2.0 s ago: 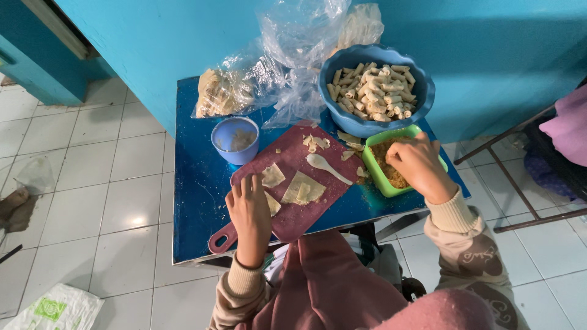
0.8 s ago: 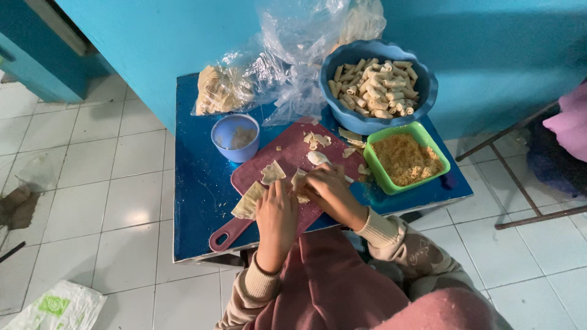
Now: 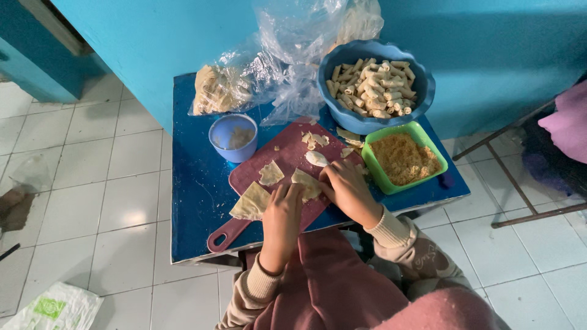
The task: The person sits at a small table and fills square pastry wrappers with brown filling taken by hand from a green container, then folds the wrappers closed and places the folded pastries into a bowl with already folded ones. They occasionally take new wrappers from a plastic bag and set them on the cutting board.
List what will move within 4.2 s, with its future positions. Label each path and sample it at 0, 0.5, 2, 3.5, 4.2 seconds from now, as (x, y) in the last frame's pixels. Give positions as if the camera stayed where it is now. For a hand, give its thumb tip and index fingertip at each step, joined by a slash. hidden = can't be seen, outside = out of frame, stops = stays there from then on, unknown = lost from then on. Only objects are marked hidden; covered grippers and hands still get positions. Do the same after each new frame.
pale pastry wrapper: (305, 186) (302, 183) (299, 181) (296, 178) (297, 172)
left hand: (301, 194)/(301, 187) (302, 193)/(295, 187) (296, 189)/(294, 183) (291, 186)/(290, 174) (294, 178)/(292, 170)
right hand: (320, 186)/(324, 178) (308, 187)/(308, 182) (304, 187)/(306, 181) (307, 186)/(299, 176) (307, 176)/(300, 167)

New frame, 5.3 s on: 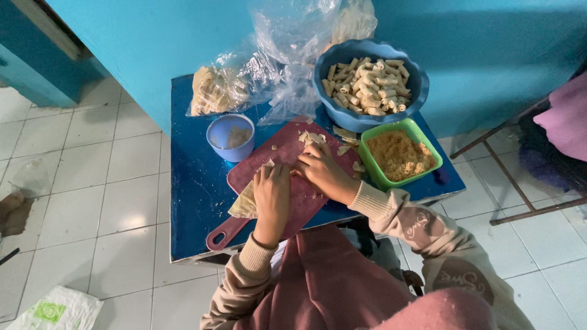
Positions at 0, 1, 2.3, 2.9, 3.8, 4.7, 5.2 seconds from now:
white plastic spoon: (318, 159) (318, 159) (318, 159) (318, 159) (318, 159) (311, 161) (295, 170)
pale pastry wrapper: (294, 171) (315, 155) (414, 83) stops
pale pastry wrapper: (244, 203) (244, 203) (261, 199) (261, 194) (237, 196) (304, 184) (301, 189)
left hand: (287, 175)/(287, 171) (274, 204)/(269, 196) (273, 212)/(265, 198) (266, 199)/(266, 197) (213, 184)/(212, 184) (294, 190)/(290, 181) (294, 195)/(294, 185)
right hand: (298, 174)/(297, 167) (328, 157)/(320, 158) (305, 178)/(293, 168) (290, 204)/(278, 199) (277, 219)/(266, 205) (318, 169)/(316, 159) (311, 183)/(302, 172)

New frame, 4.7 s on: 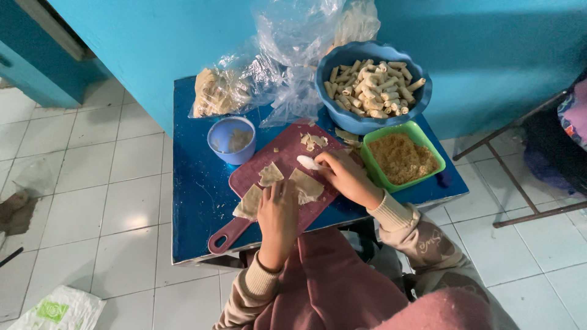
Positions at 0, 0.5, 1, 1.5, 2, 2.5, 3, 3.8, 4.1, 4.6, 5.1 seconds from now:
white plastic spoon: (312, 164) (296, 173) (302, 175) (314, 157) (317, 161) stops
left hand: (296, 192)/(292, 183) (296, 197)/(296, 187) (295, 198)/(295, 189) (295, 197)/(295, 189) (292, 198)/(278, 187) (291, 194)/(282, 194) (290, 198)/(285, 189) (297, 198)/(283, 184) (302, 199)/(286, 186) (302, 197)/(292, 189) (301, 197)/(297, 191)
right hand: (320, 170)/(318, 160) (312, 185)/(303, 174) (311, 182)/(312, 175) (327, 172)/(321, 163) (392, 168)/(395, 162) (387, 163)/(392, 164) (348, 166)/(353, 168) (299, 196)/(298, 189) (301, 192)/(301, 184) (318, 186)/(323, 178) (309, 187)/(311, 181)

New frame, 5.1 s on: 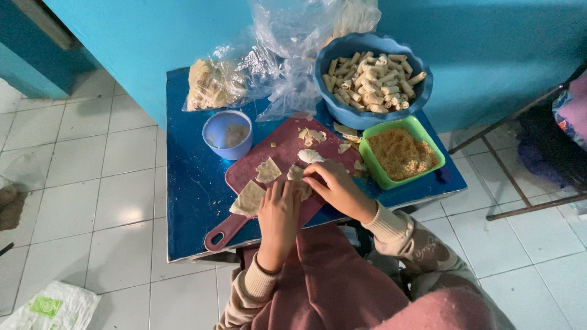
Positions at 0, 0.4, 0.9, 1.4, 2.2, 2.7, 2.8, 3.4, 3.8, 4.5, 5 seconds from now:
pale pastry wrapper: (300, 182) (297, 181) (295, 178) (295, 176) (294, 174) (294, 174) (294, 176) (294, 183) (299, 186) (308, 192) hidden
pale pastry wrapper: (247, 199) (247, 199) (247, 199) (247, 199) (247, 199) (247, 199) (247, 199) (247, 199) (247, 199) (247, 199) (267, 199)
left hand: (298, 192)/(294, 186) (300, 199)/(293, 188) (298, 192)/(290, 185) (292, 181)/(286, 176) (293, 188)/(289, 182) (288, 185)/(287, 182) (290, 189)/(288, 183) (287, 196)/(288, 178) (286, 192)/(285, 169) (249, 196)/(237, 194) (261, 192)/(250, 190)
right hand: (307, 182)/(308, 176) (308, 201)/(301, 187) (304, 185)/(306, 180) (302, 181)/(301, 172) (308, 187)/(303, 178) (307, 183)/(298, 171) (306, 188)/(300, 176) (307, 189)/(298, 179) (307, 198)/(300, 183) (312, 196)/(310, 189) (324, 160)/(318, 146)

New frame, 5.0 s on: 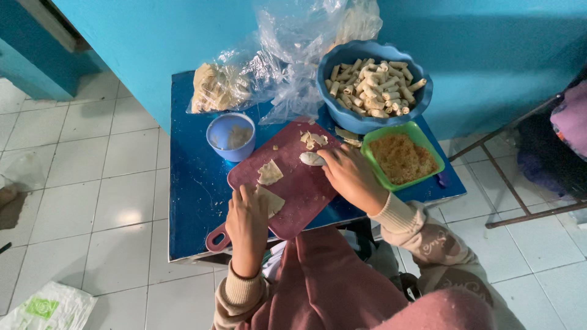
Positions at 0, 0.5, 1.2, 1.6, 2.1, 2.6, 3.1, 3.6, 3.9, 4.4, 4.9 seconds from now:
white plastic spoon: (314, 159) (314, 156) (299, 165) (297, 171) (311, 158) (314, 163) stops
pale pastry wrapper: (270, 200) (303, 186) (300, 187) (298, 190) (299, 186) (298, 186) (298, 186) (298, 186) (298, 186) (290, 184) (291, 184)
left hand: (262, 195)/(252, 192) (295, 180)/(291, 170) (285, 191)/(284, 185) (286, 191)/(285, 185) (285, 190)/(284, 186) (282, 191)/(284, 185) (283, 192)/(284, 186) (282, 193)/(278, 180) (282, 194)/(273, 181) (291, 196)/(276, 177) (293, 194)/(276, 178)
right hand: (325, 164)/(319, 150) (328, 166)/(322, 158) (309, 177)/(300, 166) (305, 182)/(304, 176) (322, 174)/(317, 167) (385, 159)/(390, 150) (402, 160)/(404, 164) (372, 148)/(378, 153) (304, 174)/(306, 175) (295, 192)/(291, 186) (299, 187)/(298, 179)

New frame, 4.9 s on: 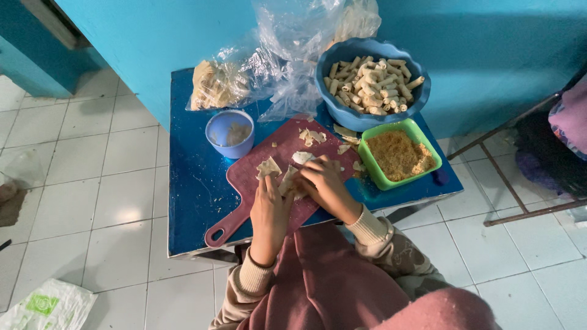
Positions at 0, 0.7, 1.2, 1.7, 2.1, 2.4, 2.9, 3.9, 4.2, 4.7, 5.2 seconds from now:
left hand: (292, 192)/(275, 175) (288, 187)/(286, 179) (292, 188)/(287, 179) (296, 198)/(286, 186) (291, 192)/(285, 186) (290, 185)/(283, 184) (289, 182)/(287, 178) (288, 182)/(287, 178) (285, 184)/(286, 173) (289, 187)/(287, 170) (266, 180)/(261, 173)
right hand: (297, 184)/(297, 176) (309, 180)/(313, 175) (302, 181)/(303, 174) (298, 188)/(296, 185) (300, 196)/(301, 184) (298, 187)/(300, 180) (298, 184)/(296, 174) (305, 180)/(298, 171) (304, 185)/(296, 173) (304, 187)/(296, 175) (299, 183)/(291, 170)

